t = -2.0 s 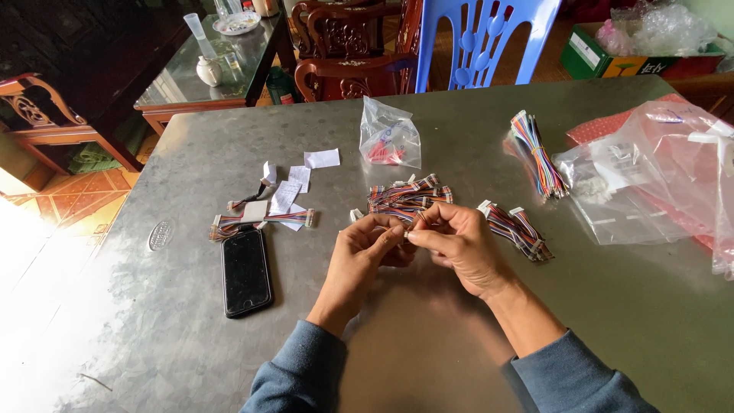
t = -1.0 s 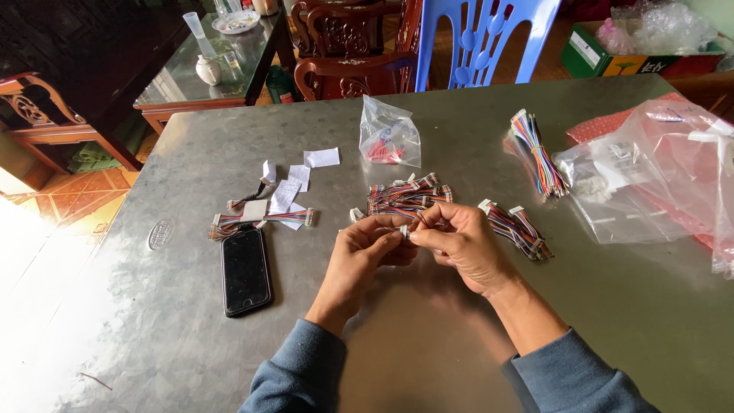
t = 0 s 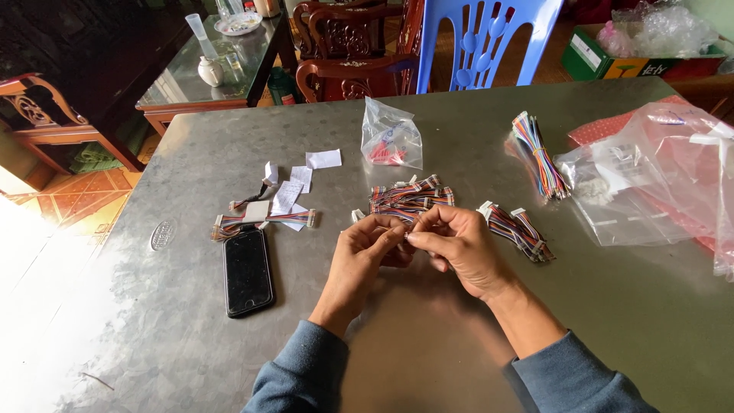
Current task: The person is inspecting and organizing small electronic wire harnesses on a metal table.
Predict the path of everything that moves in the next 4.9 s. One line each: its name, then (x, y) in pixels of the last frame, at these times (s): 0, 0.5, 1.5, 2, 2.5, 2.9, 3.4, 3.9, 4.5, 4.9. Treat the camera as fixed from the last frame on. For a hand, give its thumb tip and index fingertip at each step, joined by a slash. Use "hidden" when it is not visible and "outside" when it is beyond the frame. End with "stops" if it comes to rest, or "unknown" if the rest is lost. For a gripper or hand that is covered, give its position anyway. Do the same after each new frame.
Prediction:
right hand: (405, 237)/(413, 237) (416, 240)/(423, 237) (412, 234)/(419, 234) (408, 240)/(417, 238) (419, 241)/(424, 238) (416, 245)/(422, 241) (407, 237)/(417, 233) (417, 238)/(426, 238) (421, 246)/(424, 243) (413, 244)/(417, 239)

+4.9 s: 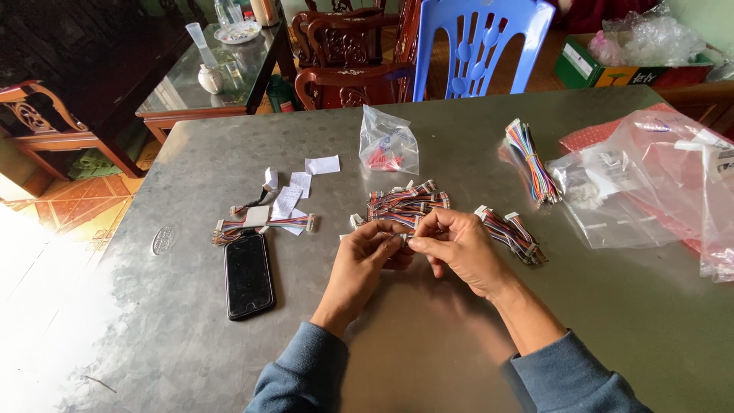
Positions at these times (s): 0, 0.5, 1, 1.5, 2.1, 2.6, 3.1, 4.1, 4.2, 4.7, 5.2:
multicolored wire harness with white connectors: (411, 237) (480, 224) hidden hidden hidden hidden hidden hidden hidden hidden hidden
multicolored wire harness with white connectors: hidden hidden (414, 220) (421, 216) (410, 209) (416, 218) (397, 223) (407, 234) (407, 233) (413, 225) (413, 226)
left hand: (402, 239)/(405, 230) (341, 238)/(350, 222) (360, 258)/(364, 226) (373, 253)/(372, 228) (390, 253)/(382, 227) (397, 239)/(393, 235) (390, 238)/(393, 242) (391, 244)/(392, 231) (389, 238)/(392, 231) (387, 228)/(394, 219) (389, 229)/(394, 218)
right hand: (409, 246)/(413, 241) (492, 219)/(493, 219) (416, 228)/(410, 211) (432, 216)/(436, 211) (428, 227)/(424, 216) (413, 222)/(417, 227) (405, 228)/(410, 231) (417, 220)/(420, 222) (421, 222)/(424, 223) (409, 229)/(413, 227) (393, 235)/(402, 238)

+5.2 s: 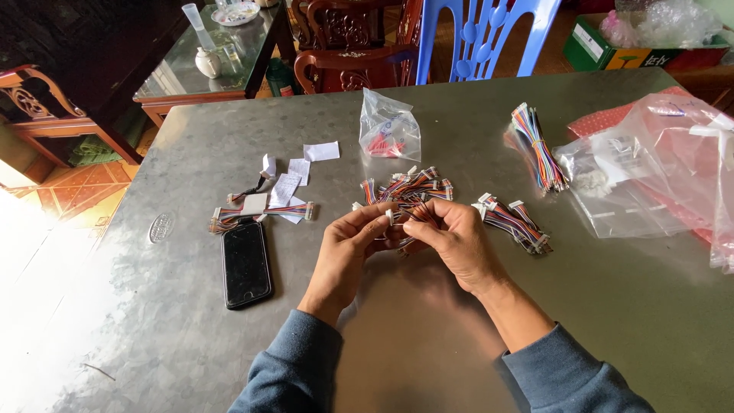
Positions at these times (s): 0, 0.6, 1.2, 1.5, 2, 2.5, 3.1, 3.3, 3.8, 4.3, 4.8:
left hand: (388, 218)/(393, 207) (390, 222)/(396, 211) (387, 223)/(393, 216) (388, 225)/(394, 210) (385, 225)/(391, 206) (387, 224)/(392, 204) (392, 224)/(398, 214) (395, 220)/(399, 218) (400, 226)/(404, 214) (397, 228)/(403, 209) (401, 224)/(405, 215)
right hand: (392, 225)/(401, 228) (399, 224)/(405, 227) (398, 226)/(405, 228) (401, 222)/(409, 223) (402, 224)/(409, 222) (397, 227)/(403, 225) (401, 220)/(408, 226) (398, 225)/(405, 228) (407, 226)/(415, 225) (410, 233)/(415, 228) (402, 235)/(409, 229)

